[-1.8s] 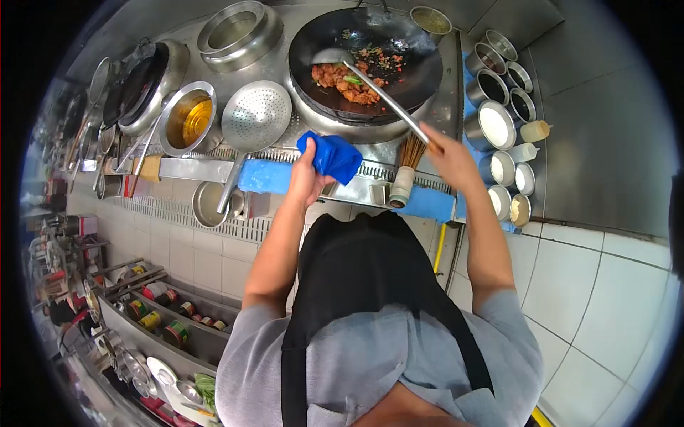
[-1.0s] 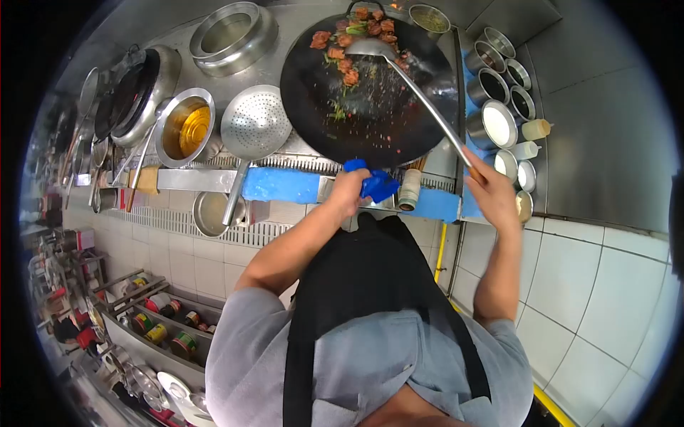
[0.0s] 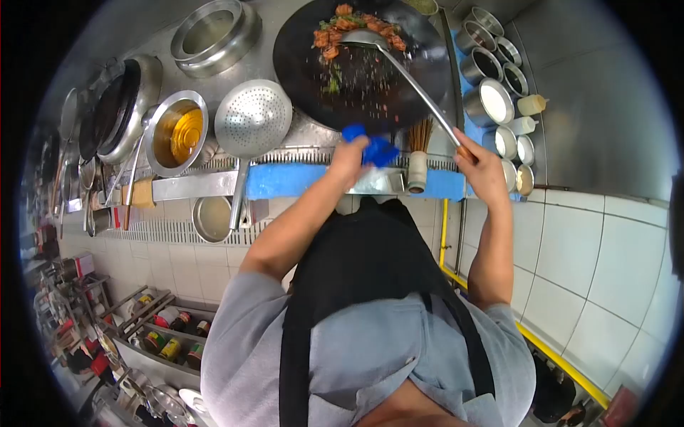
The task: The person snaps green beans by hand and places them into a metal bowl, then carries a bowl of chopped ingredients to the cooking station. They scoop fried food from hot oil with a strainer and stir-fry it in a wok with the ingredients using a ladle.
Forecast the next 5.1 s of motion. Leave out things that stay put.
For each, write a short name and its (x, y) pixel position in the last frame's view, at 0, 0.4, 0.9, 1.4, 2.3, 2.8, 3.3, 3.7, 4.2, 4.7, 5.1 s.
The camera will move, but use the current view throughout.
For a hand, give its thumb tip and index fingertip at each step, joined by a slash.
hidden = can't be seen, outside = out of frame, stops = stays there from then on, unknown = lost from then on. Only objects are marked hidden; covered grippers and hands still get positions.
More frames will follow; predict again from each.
black wok: (362, 64) (353, 52) (359, 50) (361, 51) (361, 51) (361, 51) (361, 51) (363, 50) (363, 56) (325, 128) (242, 296)
long steel ladle with wooden grip: (409, 81) (425, 90) (393, 74) (388, 67) (397, 69) (396, 64) (405, 50) (411, 77) (426, 84) (401, 127) (315, 154)
blue cloth: (372, 147) (365, 115) (366, 112) (329, 170) (316, 197) (319, 190) (339, 171) (364, 112) (379, 122) (372, 217) (321, 333)
fried meat pieces: (355, 32) (349, 53) (350, 55) (350, 55) (350, 55) (350, 55) (350, 55) (350, 55) (354, 69) (326, 146) (249, 312)
left hand: (366, 137)/(368, 135) (359, 105)/(363, 107) (361, 101)/(362, 102) (317, 160)/(324, 158) (304, 189)/(311, 186) (307, 181)/(313, 179) (323, 159)/(333, 158) (360, 92)/(361, 102) (373, 117)/(370, 113) (364, 217)/(356, 212) (316, 335)/(310, 333)
right hand: (460, 160)/(459, 131) (429, 186)/(435, 161) (421, 151)/(426, 125) (413, 126)/(416, 101) (420, 141)/(428, 116) (415, 127)/(422, 105) (430, 108)/(433, 87) (446, 127)/(439, 107) (455, 141)/(449, 118) (458, 183)/(439, 158) (389, 191)/(368, 162)

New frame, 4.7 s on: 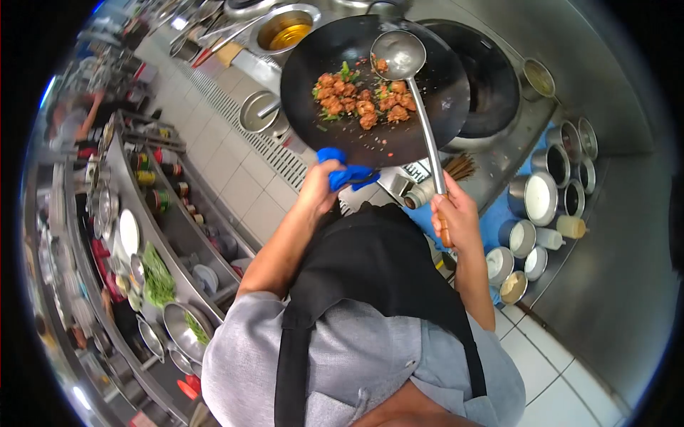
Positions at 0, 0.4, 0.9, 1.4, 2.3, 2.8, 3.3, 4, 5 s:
black wok: (374, 91) (217, 153) (141, 203) (126, 193) (125, 207) (129, 222) (138, 226) (139, 226) (133, 253)
long steel ladle with wooden grip: (421, 115) (341, 86) (204, 61) (125, 159) (114, 190) (106, 172) (95, 170) (98, 194) (104, 225)
blue cloth: (347, 172) (236, 227) (168, 243) (151, 208) (135, 209) (135, 182) (139, 172) (123, 163) (123, 203)
fried meat pieces: (361, 99) (209, 164) (139, 214) (117, 199) (117, 220) (123, 218) (129, 219) (128, 216) (124, 243)
left hand: (341, 165)/(340, 159) (231, 225)/(230, 220) (164, 246)/(164, 243) (147, 214)/(147, 211) (133, 212)/(134, 213) (132, 185)/(136, 192) (136, 175)/(139, 182) (120, 167)/(125, 173) (123, 197)/(127, 201)
right hand: (436, 198)/(438, 170) (369, 150)/(376, 125) (239, 134)/(249, 99) (161, 158)/(157, 152) (119, 165)/(123, 172) (111, 138)/(114, 148) (99, 136)/(102, 147) (101, 160)/(101, 171) (100, 180)/(101, 196)

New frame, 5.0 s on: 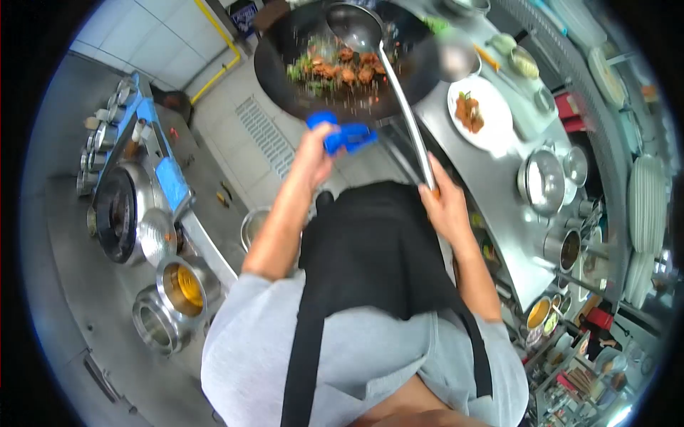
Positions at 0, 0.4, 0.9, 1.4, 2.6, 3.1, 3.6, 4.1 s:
black wok: (347, 62) (324, 104) (302, 95) (331, 136) (362, 137) (347, 139) (333, 138) (326, 136)
long steel ladle with wooden grip: (399, 96) (415, 102) (336, 126) (388, 197) (571, 251) (484, 179) (408, 162) (408, 132)
blue cloth: (343, 135) (319, 186) (300, 184) (311, 224) (328, 233) stops
fried meat pieces: (344, 69) (321, 84) (282, 79) (337, 140) (597, 209) (469, 104) (353, 131) (350, 129)
left hand: (332, 142)/(333, 137) (312, 181)/(311, 173) (302, 180)/(299, 177) (308, 217)/(302, 215) (321, 225)/(317, 222) (326, 227)/(322, 222) (330, 231)/(327, 223) (323, 230)/(320, 222)
right hand: (426, 198)/(433, 164) (439, 212)/(446, 177) (365, 199)/(360, 167) (430, 251)/(408, 230) (548, 287)/(553, 269) (488, 267)/(486, 231) (442, 244)/(441, 207) (444, 232)/(448, 196)

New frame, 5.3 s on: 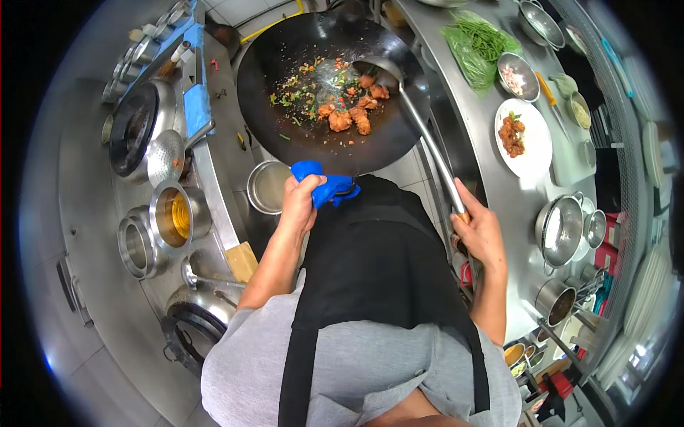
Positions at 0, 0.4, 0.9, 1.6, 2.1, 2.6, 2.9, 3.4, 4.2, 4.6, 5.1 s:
black wok: (333, 94) (307, 96) (282, 97) (227, 276) (265, 419) outside outside (378, 420) outside outside outside
long steel ladle with wooden grip: (418, 125) (366, 156) (332, 133) (271, 154) (217, 316) (228, 374) (231, 385) (273, 387) (336, 401) (378, 405) (353, 422)
blue cloth: (326, 185) (316, 172) (292, 175) (310, 317) (345, 404) (370, 421) (389, 413) (433, 384) (414, 399) stops
fried meat pieces: (354, 107) (311, 128) (286, 104) (161, 223) (192, 408) (219, 422) outside (281, 408) outside stops
left hand: (321, 177)/(321, 174) (314, 167)/(313, 167) (284, 169)/(285, 167) (303, 320)/(300, 317) (342, 412)/(325, 407) outside/(356, 423) (386, 423)/(378, 418) (433, 394)/(429, 391) (414, 404)/(412, 402) stops
right hand: (455, 217)/(460, 180) (426, 230)/(415, 199) (403, 192)/(388, 166) (396, 194)/(360, 156) (314, 309)/(278, 284) (267, 357)/(246, 352) (263, 362)/(243, 359) (286, 359)/(274, 364) (334, 371)/(323, 381) (352, 388)/(356, 390) (343, 396)/(334, 402)

